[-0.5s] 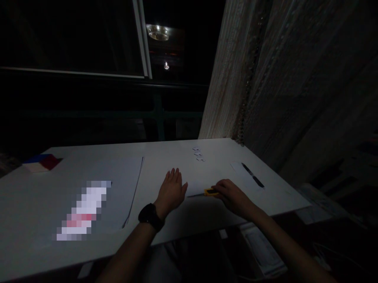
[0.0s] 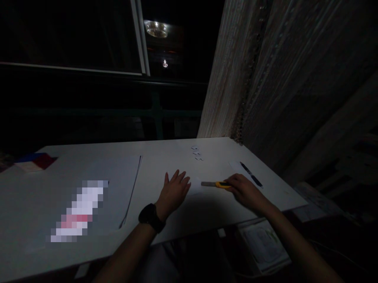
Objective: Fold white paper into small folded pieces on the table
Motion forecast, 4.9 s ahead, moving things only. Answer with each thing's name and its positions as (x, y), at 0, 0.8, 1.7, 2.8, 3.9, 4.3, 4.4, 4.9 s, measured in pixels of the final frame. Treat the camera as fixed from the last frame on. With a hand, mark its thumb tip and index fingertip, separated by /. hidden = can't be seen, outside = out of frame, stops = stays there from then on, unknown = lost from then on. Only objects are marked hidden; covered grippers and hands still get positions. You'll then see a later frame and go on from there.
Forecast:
yellow utility knife: (223, 186) (212, 193) (208, 194) (207, 196) (205, 197) stops
white paper folded into a triangle: (191, 187) (192, 191) (189, 192) hidden (190, 193) (187, 194) stops
left hand: (189, 186)/(190, 179) (189, 186)/(191, 179) (194, 194)/(200, 183) unknown
right hand: (228, 188)/(222, 183) (217, 194)/(211, 190) (206, 196)/(204, 190) (208, 197)/(206, 194) (207, 199)/(204, 196) (208, 199)/(203, 195) stops

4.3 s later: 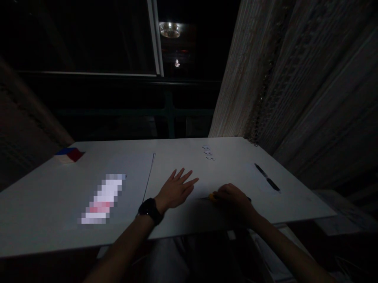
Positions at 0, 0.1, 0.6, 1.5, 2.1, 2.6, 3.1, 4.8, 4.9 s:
yellow utility knife: (215, 197) (215, 197) (214, 197) (213, 199) (211, 199) (209, 200) (213, 207) (208, 184) (209, 182)
white paper folded into a triangle: (197, 192) (197, 192) (197, 192) (197, 191) (196, 191) (197, 192) (198, 192) hidden (184, 185)
right hand: (218, 199)/(214, 194) (218, 199)/(213, 193) (218, 201)/(214, 194) (216, 199)/(212, 197) (212, 199)/(211, 199) (210, 199)/(213, 202) (218, 206)/(218, 206) (208, 188)/(205, 183) (209, 185)/(207, 181)

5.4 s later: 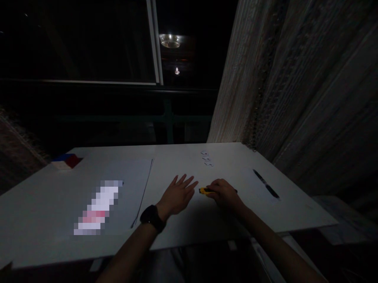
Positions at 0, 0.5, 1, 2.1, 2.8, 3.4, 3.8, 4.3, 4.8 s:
yellow utility knife: (209, 191) (209, 199) (207, 199) (209, 209) (252, 177) (248, 175) (256, 183) stops
white paper folded into a triangle: (190, 195) (193, 197) (194, 199) (192, 200) (190, 190) (190, 192) (182, 175) (178, 184) (181, 191)
white paper offcut strip: hidden hidden hidden hidden hidden hidden hidden (191, 197) (199, 201)
left hand: (193, 193)/(199, 183) (195, 195)/(198, 183) (196, 197)/(201, 185) (193, 194)/(201, 185) (191, 188)/(193, 178) (196, 199)/(198, 185) (173, 172)/(175, 169) (165, 175)/(164, 167) (190, 192)/(194, 182)
right hand: (208, 195)/(206, 189) (211, 202)/(206, 195) (209, 201)/(205, 196) (208, 203)/(210, 208) (252, 179)/(255, 181) (241, 177)/(244, 171) (191, 197)/(190, 184) (200, 200)/(202, 195) (201, 208)/(205, 198)

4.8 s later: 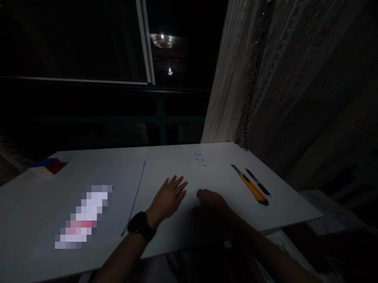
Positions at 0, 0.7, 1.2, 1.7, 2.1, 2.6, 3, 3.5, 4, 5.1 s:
yellow utility knife: (252, 186) (252, 186) (252, 186) (246, 171) (253, 171) (244, 171) (245, 172) (245, 175) (251, 185) (251, 185)
white paper folded into a triangle: (175, 193) (176, 185) (172, 198) (172, 198) (172, 198) (172, 198) (172, 198) (172, 198) (172, 198) (171, 178)
white paper offcut strip: (194, 203) (223, 184) (225, 175) (222, 172) (236, 174) (238, 175) (240, 177) (242, 177) (252, 186) (252, 186)
left hand: (185, 194)/(188, 184) (182, 184)/(179, 173) (220, 174)/(219, 178) (221, 174)/(217, 183) (231, 174)/(232, 182) (237, 178)/(239, 185) (239, 182)/(238, 186) (242, 184)/(241, 186) (217, 137)/(221, 140) (169, 173)/(171, 183)
right hand: (196, 210)/(200, 199) (232, 188)/(235, 189) (231, 182)/(234, 184) (245, 180)/(248, 181) (253, 181)/(255, 186) (245, 179)/(249, 183) (246, 179)/(251, 184) (245, 180)/(251, 184) (201, 200)/(205, 195) (183, 173)/(185, 171)

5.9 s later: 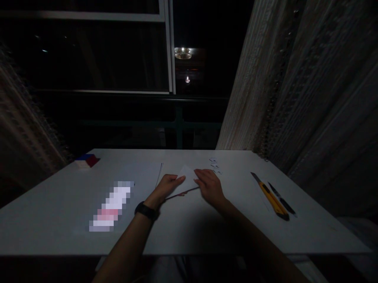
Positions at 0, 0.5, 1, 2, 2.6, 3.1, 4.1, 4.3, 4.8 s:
white paper folded into a triangle: (186, 181) (188, 182) (187, 185) (187, 179) (189, 177) (191, 183) (192, 184) (196, 175) (182, 174)
left hand: (187, 177)/(187, 186) (183, 173)/(189, 181) (185, 185)/(191, 177) (181, 173)/(182, 174) (182, 175)/(185, 173) (186, 182)/(188, 177) (184, 177)/(184, 175) (176, 168)/(176, 171) (179, 171)/(179, 174)
right hand: (198, 179)/(192, 172) (199, 177)/(197, 177) (200, 178)/(197, 178) (204, 180)/(196, 179) (199, 179)/(198, 174) (199, 187)/(197, 181) (200, 183)/(196, 177) (206, 182)/(200, 171) (194, 191)/(188, 173)

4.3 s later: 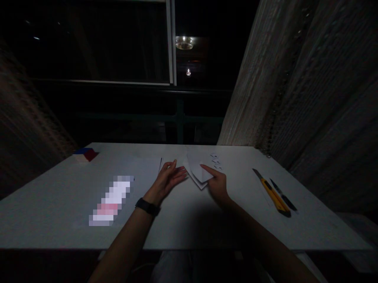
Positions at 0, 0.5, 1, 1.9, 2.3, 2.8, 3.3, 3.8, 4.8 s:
white paper folded into a triangle: (197, 171) (183, 170) (190, 180) (195, 176) (199, 175) (203, 174) (203, 179) (201, 186) (202, 185)
left hand: (176, 163)/(177, 166) (180, 166)/(180, 169) (192, 180)/(188, 164) (193, 174)/(192, 166) (195, 173)/(195, 162) (200, 181)/(198, 161) (199, 166)/(197, 158) (196, 173)/(194, 167) (197, 172)/(194, 166)
right hand: (207, 178)/(201, 166) (195, 187)/(189, 169) (196, 173)/(194, 177) (198, 170)/(205, 156) (203, 167)/(209, 161) (206, 166)/(210, 160) (204, 171)/(206, 162) (200, 177)/(200, 167) (201, 174)/(201, 166)

